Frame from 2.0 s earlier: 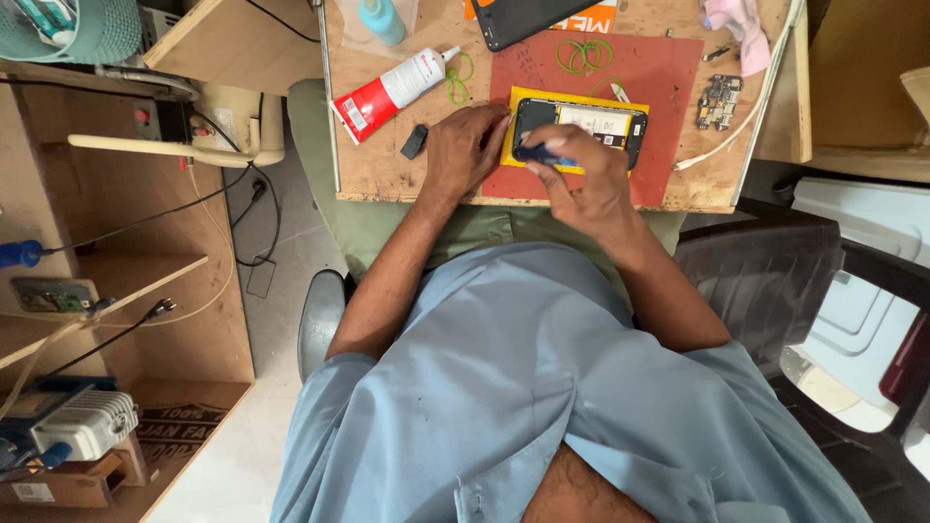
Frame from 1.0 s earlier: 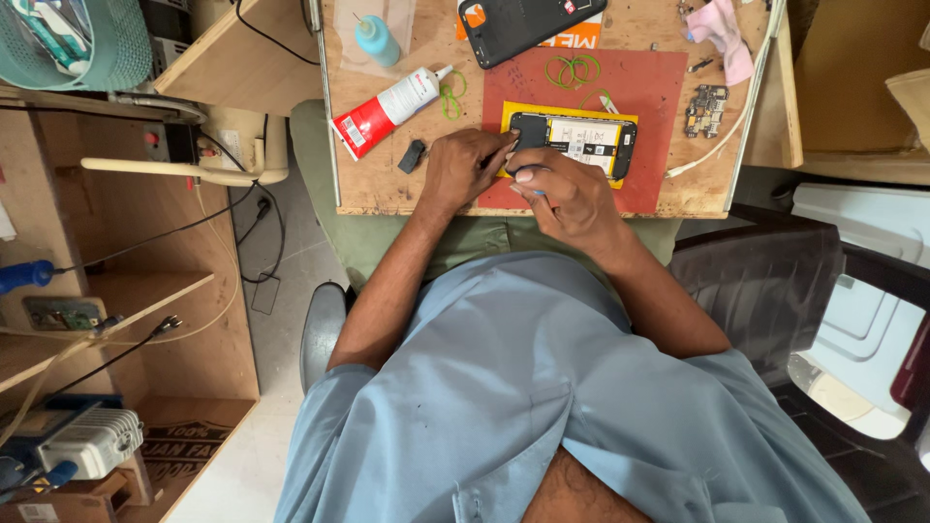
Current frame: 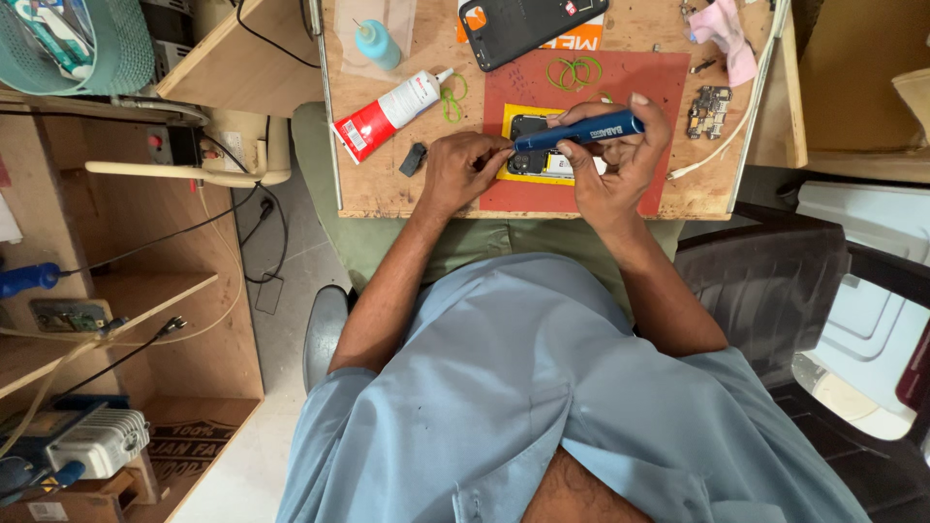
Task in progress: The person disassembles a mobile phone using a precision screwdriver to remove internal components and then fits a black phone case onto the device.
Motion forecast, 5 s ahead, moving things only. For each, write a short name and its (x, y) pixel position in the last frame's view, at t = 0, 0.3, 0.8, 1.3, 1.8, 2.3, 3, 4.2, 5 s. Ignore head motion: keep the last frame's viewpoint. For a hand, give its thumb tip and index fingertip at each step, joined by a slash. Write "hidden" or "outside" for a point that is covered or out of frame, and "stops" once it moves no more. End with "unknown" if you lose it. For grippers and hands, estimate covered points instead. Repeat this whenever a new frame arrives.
blue precision screwdriver: (578, 132) (581, 130) (573, 130) (627, 95) (599, 101) (605, 139) (614, 120) (534, 144) (527, 152)
left hand: (512, 153)/(506, 145) (511, 153)/(507, 146) (512, 158)/(511, 141) (522, 172)/(526, 147) (524, 173)/(529, 147) (514, 171)/(519, 134) (516, 163)/(516, 141) (503, 161)/(493, 154) (513, 167)/(513, 136)
right hand: (560, 139)/(628, 95) (564, 137)/(634, 92) (558, 136)/(624, 84) (608, 99)/(705, 53) (579, 105)/(659, 55) (587, 143)/(659, 98) (596, 121)/(675, 79) (522, 150)/(551, 128) (524, 155)/(547, 136)

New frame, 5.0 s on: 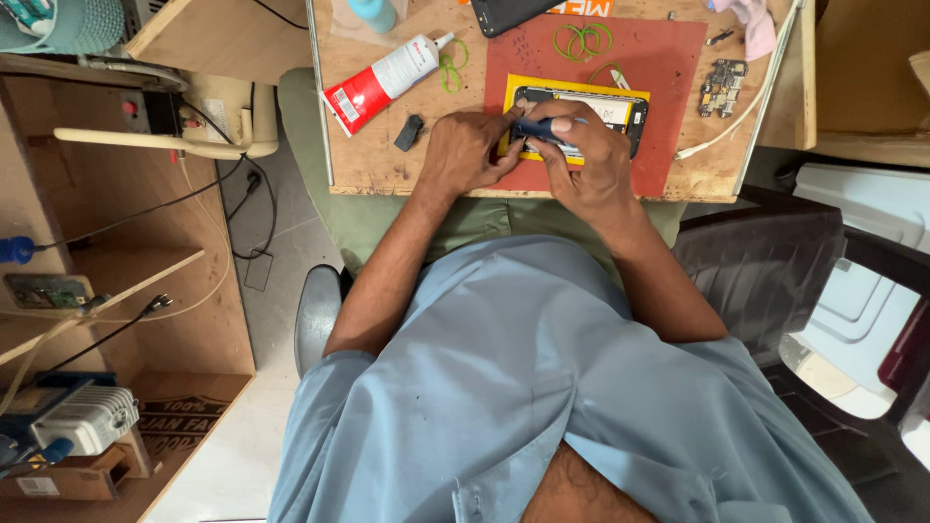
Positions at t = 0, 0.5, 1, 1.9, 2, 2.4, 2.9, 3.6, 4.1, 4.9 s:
blue precision screwdriver: (538, 129) hidden hidden (611, 71) (610, 71) (611, 71) (606, 71) (619, 89) (441, 182) (426, 159)
left hand: (518, 146)/(519, 112) (520, 149)/(519, 130) (515, 134)/(515, 111) (508, 115)/(501, 111) (507, 114)/(500, 110) (505, 117)/(500, 112) (509, 121)/(500, 114) (521, 141)/(522, 109) (428, 199)/(422, 179) (412, 209)/(406, 187)

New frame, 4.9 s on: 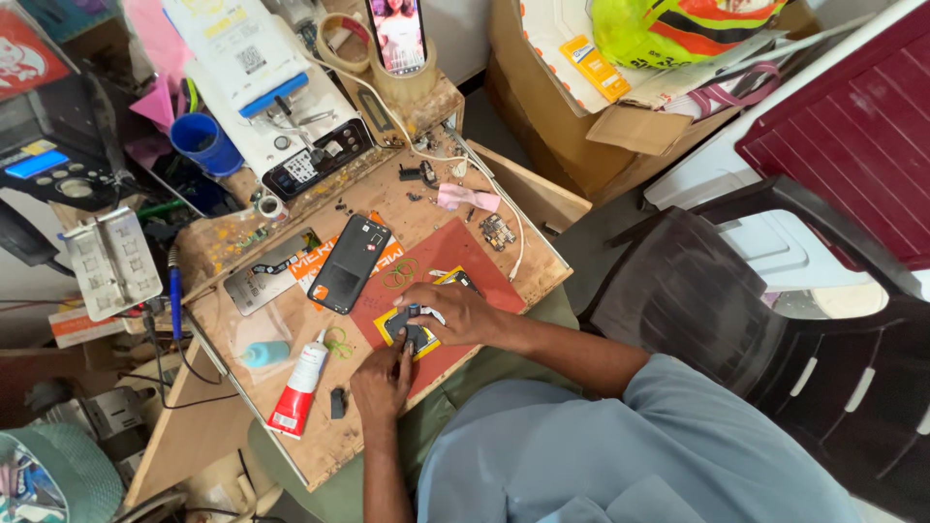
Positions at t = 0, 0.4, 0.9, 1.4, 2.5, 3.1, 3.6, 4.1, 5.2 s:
blue precision screwdriver: (416, 311) (493, 265) (545, 207) (543, 186) (542, 218) (542, 253) hidden hidden (551, 280)
left hand: (408, 348)/(403, 332) (457, 304)/(457, 288) (487, 304)/(488, 277) (485, 305)/(487, 281) (474, 279)/(465, 261) (486, 282)/(480, 278) (509, 283)/(505, 281) (530, 278)/(520, 266) (484, 277)/(482, 255)
right hand: (411, 321)/(404, 298) (481, 278)/(495, 248) (536, 215)/(577, 175) (536, 188)/(584, 165) (536, 215)/(596, 190) (533, 252)/(587, 225) unknown

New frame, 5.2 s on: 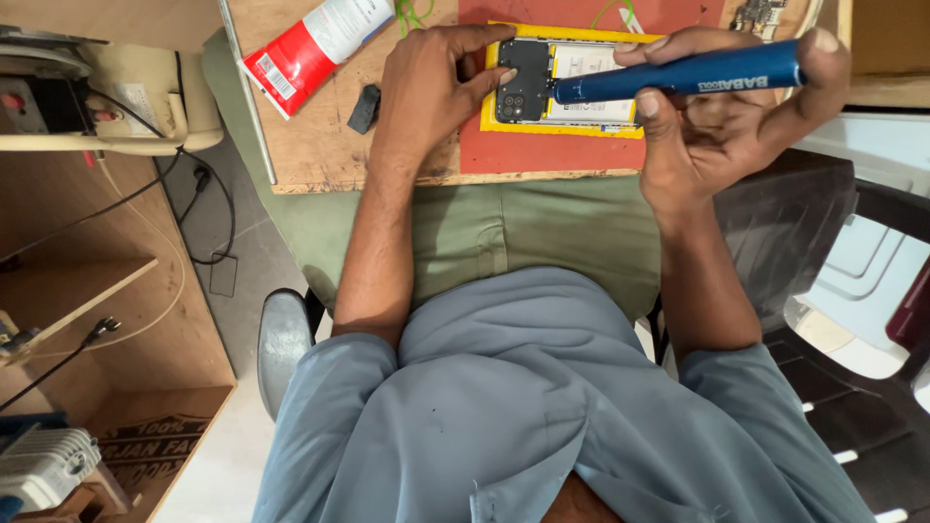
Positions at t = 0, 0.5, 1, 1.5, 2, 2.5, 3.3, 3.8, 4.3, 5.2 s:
blue precision screwdriver: (677, 77) (685, 67) (645, 88) (614, 96) (647, 89) (675, 81) (699, 69) (664, 72) (655, 73) (815, 85)
left hand: (509, 75)/(508, 28) (508, 79)/(513, 22) (509, 97)/(511, 22) (508, 97)/(509, 25) (501, 120)/(509, 18) (500, 128)/(501, 34) (503, 124)/(511, 27) (507, 119)/(512, 26) (507, 119)/(512, 25) (515, 108)/(520, 17)
right hand: (642, 87)/(825, 47) (651, 74)/(828, 43) (613, 104)/(752, 50) (581, 108)/(689, 57) (615, 104)/(754, 61) (646, 87)/(824, 58) (663, 78)/(854, 42) (633, 80)/(785, 33) (625, 82)/(766, 41) (783, 83)/outside

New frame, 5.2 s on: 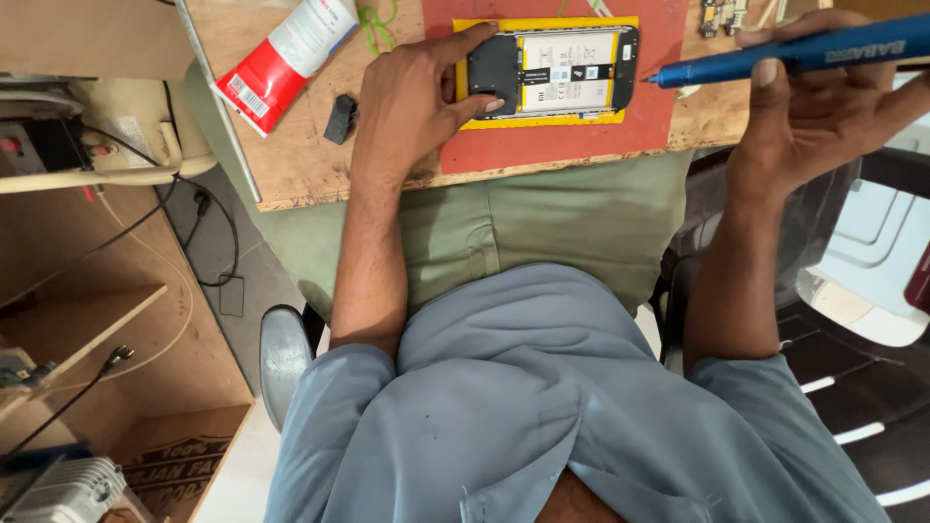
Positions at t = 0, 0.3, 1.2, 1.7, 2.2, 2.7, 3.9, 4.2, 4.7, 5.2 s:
blue precision screwdriver: (792, 57) (801, 46) (784, 25) (746, 13) (782, 14) (746, 54) (733, 55) (801, 15) stops
left hand: (494, 111)/(489, 21) (492, 118)/(487, 15) (489, 130)/(485, 23) (490, 131)/(485, 25) (517, 124)/(512, 29) (571, 107)/(566, 86) (563, 134)/(563, 71) (548, 141)/(556, 51) (541, 137)/(552, 41) (542, 137)/(553, 40)
right hand: (761, 58)/outside (767, 56)/outside (764, 34)/outside (750, 21)/outside (756, 28)/outside (709, 67)/(912, 29) (694, 60)/(870, 21) (783, 26)/outside (781, 29)/outside (782, 28)/outside

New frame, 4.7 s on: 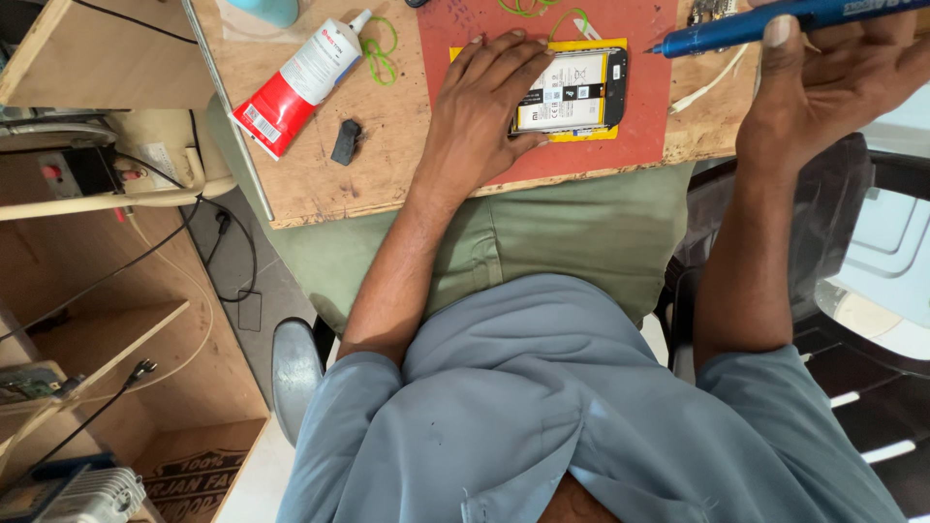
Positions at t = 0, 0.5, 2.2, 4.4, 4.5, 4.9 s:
blue precision screwdriver: (792, 17) (791, 19) (754, 11) hidden hidden (541, 1)
left hand: (540, 145)/(546, 53) (541, 145)/(547, 52) (539, 145)/(546, 54) (525, 150)/(534, 68) (528, 138)/(529, 65) (480, 51)/(449, 22)
right hand: (776, 33)/outside (778, 31)/outside (726, 36)/(901, 9) unknown

